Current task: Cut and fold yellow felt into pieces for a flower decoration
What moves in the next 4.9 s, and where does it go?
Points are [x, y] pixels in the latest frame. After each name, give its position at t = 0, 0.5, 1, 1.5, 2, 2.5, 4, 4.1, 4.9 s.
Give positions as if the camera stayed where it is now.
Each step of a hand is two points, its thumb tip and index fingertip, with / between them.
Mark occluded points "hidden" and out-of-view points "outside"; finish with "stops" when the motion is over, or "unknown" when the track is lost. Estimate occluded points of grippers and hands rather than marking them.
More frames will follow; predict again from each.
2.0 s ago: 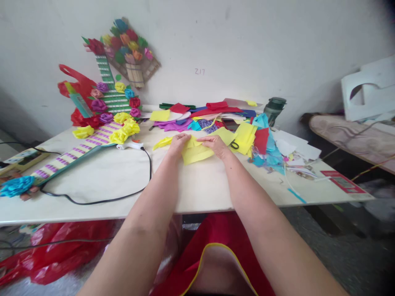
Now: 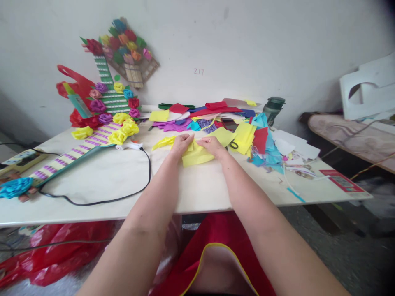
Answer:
left hand: [196, 135]/[187, 143] [191, 132]/[186, 141] [191, 132]/[185, 141] [186, 128]/[181, 139] [193, 132]/[186, 141] [193, 133]/[185, 143] [189, 134]/[188, 139] stops

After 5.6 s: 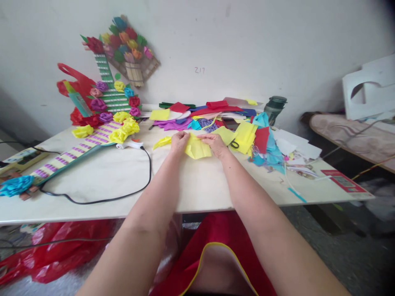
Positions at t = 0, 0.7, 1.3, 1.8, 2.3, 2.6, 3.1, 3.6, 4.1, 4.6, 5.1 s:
left hand: [190, 134]/[187, 139] [190, 135]/[188, 139] [192, 133]/[187, 140] [197, 139]/[192, 140] [200, 140]/[194, 140] [199, 137]/[192, 142] [197, 136]/[192, 140] [193, 134]/[189, 138] [195, 134]/[191, 138] [198, 136]/[193, 142] [199, 138]/[192, 142]

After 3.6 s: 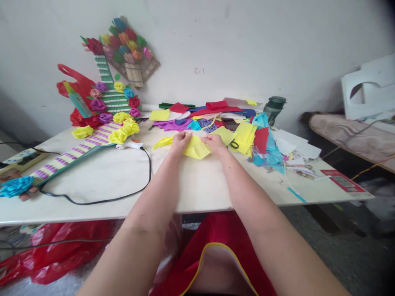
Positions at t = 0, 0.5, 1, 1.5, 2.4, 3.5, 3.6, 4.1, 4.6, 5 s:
yellow felt sheet: [196, 148] [196, 149] [198, 152] [198, 152] [194, 135] [196, 144] stops

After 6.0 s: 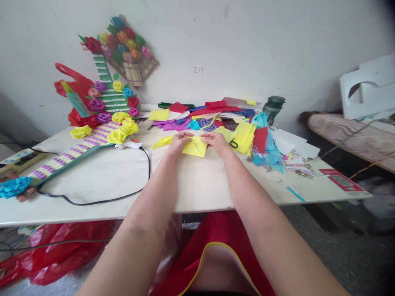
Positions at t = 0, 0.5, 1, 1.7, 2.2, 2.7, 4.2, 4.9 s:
right hand: [200, 139]/[200, 137] [201, 135]/[205, 142] stops

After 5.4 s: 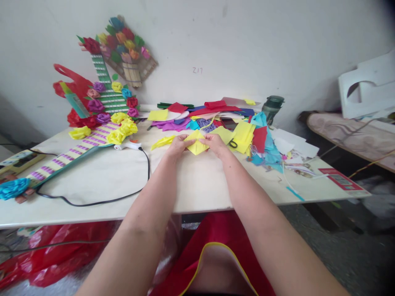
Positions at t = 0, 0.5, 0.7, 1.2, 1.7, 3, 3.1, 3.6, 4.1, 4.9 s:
right hand: [196, 140]/[201, 142] [198, 138]/[200, 140] [197, 139]/[199, 140] [197, 139]/[198, 138] [199, 139]/[196, 136] [202, 137]/[198, 137] [202, 139]/[197, 138] [201, 134]/[203, 141] [200, 135]/[201, 141] [205, 137]/[200, 136]

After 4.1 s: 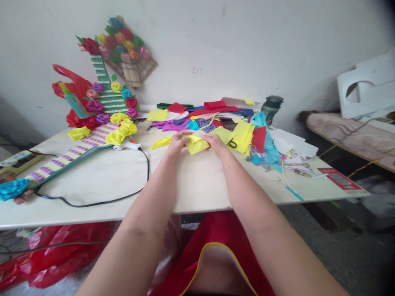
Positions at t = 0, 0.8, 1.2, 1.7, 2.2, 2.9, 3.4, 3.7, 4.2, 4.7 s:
left hand: [191, 140]/[192, 134] [190, 140]/[193, 137] [191, 141]/[195, 139] [190, 138]/[191, 132] [193, 135]/[188, 140] [195, 139]/[189, 141] [193, 137]/[188, 138] [195, 140]/[191, 139] [192, 134]/[187, 139] [199, 144]/[191, 146]

